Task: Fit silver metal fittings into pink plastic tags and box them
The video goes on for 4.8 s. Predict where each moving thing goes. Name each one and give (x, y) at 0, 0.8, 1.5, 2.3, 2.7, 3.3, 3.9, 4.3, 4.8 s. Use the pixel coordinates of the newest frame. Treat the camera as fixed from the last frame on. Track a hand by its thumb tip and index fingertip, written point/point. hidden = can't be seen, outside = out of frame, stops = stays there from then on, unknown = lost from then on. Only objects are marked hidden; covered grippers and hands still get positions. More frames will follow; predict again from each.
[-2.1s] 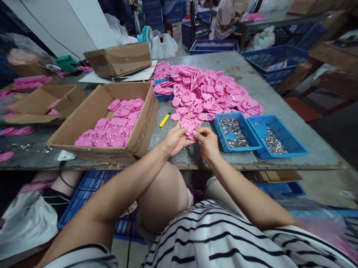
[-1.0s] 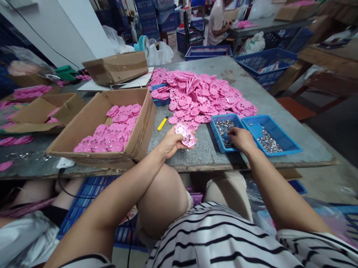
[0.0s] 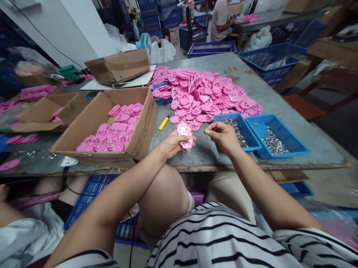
large blue tray of metal fittings: (276, 136) (276, 136) (276, 136) (274, 137) (268, 140) stops
silver metal fitting: (206, 131) (190, 135) (189, 139) (188, 140) (188, 141) hidden hidden hidden hidden
silver metal fitting: hidden hidden hidden hidden hidden hidden hidden (258, 120) (199, 136)
left hand: (192, 137)/(191, 130) (193, 137)/(186, 130) (177, 116)/(197, 124) (175, 117)/(195, 126) (177, 117)/(194, 127) (178, 121)/(195, 129) (180, 119)/(195, 129) (187, 123)/(191, 132) (197, 136)/(188, 131)
right hand: (203, 131)/(207, 132) (186, 135)/(194, 137) (188, 137)/(192, 141) (241, 116)/(244, 115) unknown

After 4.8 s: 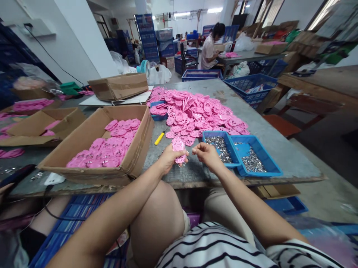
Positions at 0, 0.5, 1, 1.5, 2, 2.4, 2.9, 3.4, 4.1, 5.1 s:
pink plastic tag: (179, 150) (180, 149) (181, 150) (179, 148) (180, 151) (181, 153) (182, 154) (182, 155) (185, 154) (125, 108)
silver metal fitting: (193, 151) (189, 154) (187, 155) (186, 153) (187, 148) (185, 153) hidden hidden hidden hidden
left hand: (191, 151)/(183, 147) (194, 154)/(185, 148) (194, 156)/(185, 147) (188, 154)/(181, 145) (173, 134)/(188, 141) (173, 132)/(193, 143) (175, 132)/(194, 146) (177, 133)/(196, 145) (190, 159)/(191, 147) (127, 112)/(127, 106)
right hand: (189, 148)/(195, 152) (185, 153)/(192, 152) (182, 155)/(190, 153) (182, 152)/(189, 155) (186, 150)/(188, 153) (185, 152)/(188, 157) (183, 154)/(189, 159) (181, 155)/(189, 160) (185, 153)/(187, 157) (192, 170)/(192, 173)

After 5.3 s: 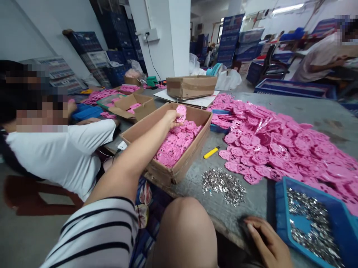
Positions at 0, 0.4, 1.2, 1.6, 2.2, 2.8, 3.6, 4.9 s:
pink plastic tag: (181, 113) (199, 125) hidden hidden hidden hidden hidden hidden
pink plastic tag: hidden hidden hidden hidden hidden hidden (283, 204) (259, 195)
left hand: (182, 116)/(184, 112) (201, 120)/(198, 121) (233, 122)/(235, 118) (236, 169)/(233, 167) (236, 172)/(232, 171) (238, 175)/(239, 171) (280, 220)/(273, 193) (268, 209)/(265, 196)

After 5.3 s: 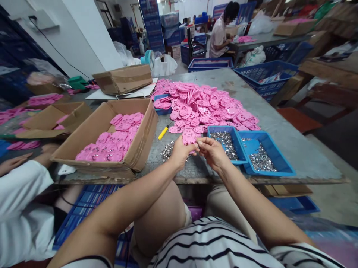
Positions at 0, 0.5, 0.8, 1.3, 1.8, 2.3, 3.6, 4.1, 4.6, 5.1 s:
silver metal fitting: hidden hidden hidden hidden hidden hidden (200, 145) (199, 140) (194, 138) (194, 138)
left hand: (202, 145)/(193, 138) (196, 146)/(190, 138) (191, 138)/(192, 134) (186, 135)/(198, 131) (186, 135)/(198, 133) (185, 135)/(197, 134) (202, 147)/(194, 138) (193, 135)/(191, 134) (184, 128)/(195, 121) (186, 128)/(197, 122)
right hand: (196, 143)/(198, 142) (193, 144)/(197, 144) (195, 139)/(201, 144) (192, 141)/(198, 146) (196, 137)/(200, 137) (218, 148)/(221, 148) (200, 145)/(197, 142) (196, 139)/(202, 144) (193, 136)/(195, 143) (193, 137)/(195, 142)

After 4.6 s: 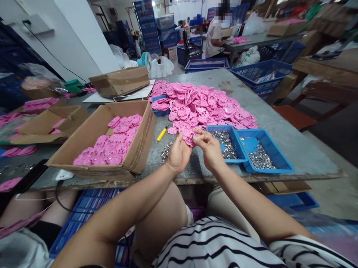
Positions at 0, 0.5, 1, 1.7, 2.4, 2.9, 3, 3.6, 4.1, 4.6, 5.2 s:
pink plastic tag: (188, 136) (188, 135) (173, 133) (172, 134) (179, 138) (184, 140) (184, 140) (185, 140) (184, 138) (188, 136) (188, 137)
silver metal fitting: hidden hidden hidden hidden (195, 147) (197, 142) (197, 142) (193, 142) (195, 139) stops
left hand: (183, 128)/(193, 121) (185, 129)/(195, 122) (168, 130)/(177, 126) (168, 130)/(176, 127) (186, 140)/(182, 134) (193, 144)/(187, 138) (192, 144)/(188, 138) (195, 144)/(189, 136) (190, 132)/(187, 133) (195, 144)/(190, 128) (196, 146)/(189, 129)
right hand: (192, 136)/(194, 143) (192, 138)/(195, 142) (191, 152)/(189, 149) (203, 152)/(198, 151) (192, 147)/(197, 148) (196, 141)/(198, 142) (196, 140)/(198, 141) (194, 145)/(193, 143) (192, 138)/(198, 142) (196, 138)/(199, 141) (192, 137)/(197, 142)

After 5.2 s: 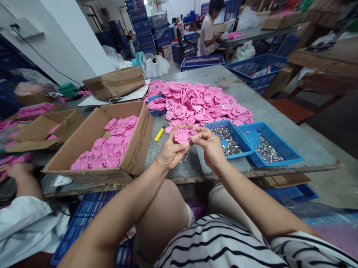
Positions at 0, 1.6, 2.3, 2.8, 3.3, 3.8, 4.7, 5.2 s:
pink plastic tag: (185, 136) (187, 139) (190, 145) (188, 144) (190, 144) (188, 144) (185, 142) (180, 139)
large blue tray of metal fittings: (268, 144) hidden (255, 150) stops
silver metal fitting: hidden hidden hidden hidden (200, 150) (196, 147) (193, 144) (191, 140)
left hand: (192, 145)/(185, 128) (190, 144)/(187, 130) (191, 149)/(191, 137) (190, 148)/(191, 137) (201, 149)/(194, 141) (201, 149)/(194, 141) (195, 146)/(187, 139) (194, 141)/(186, 134)

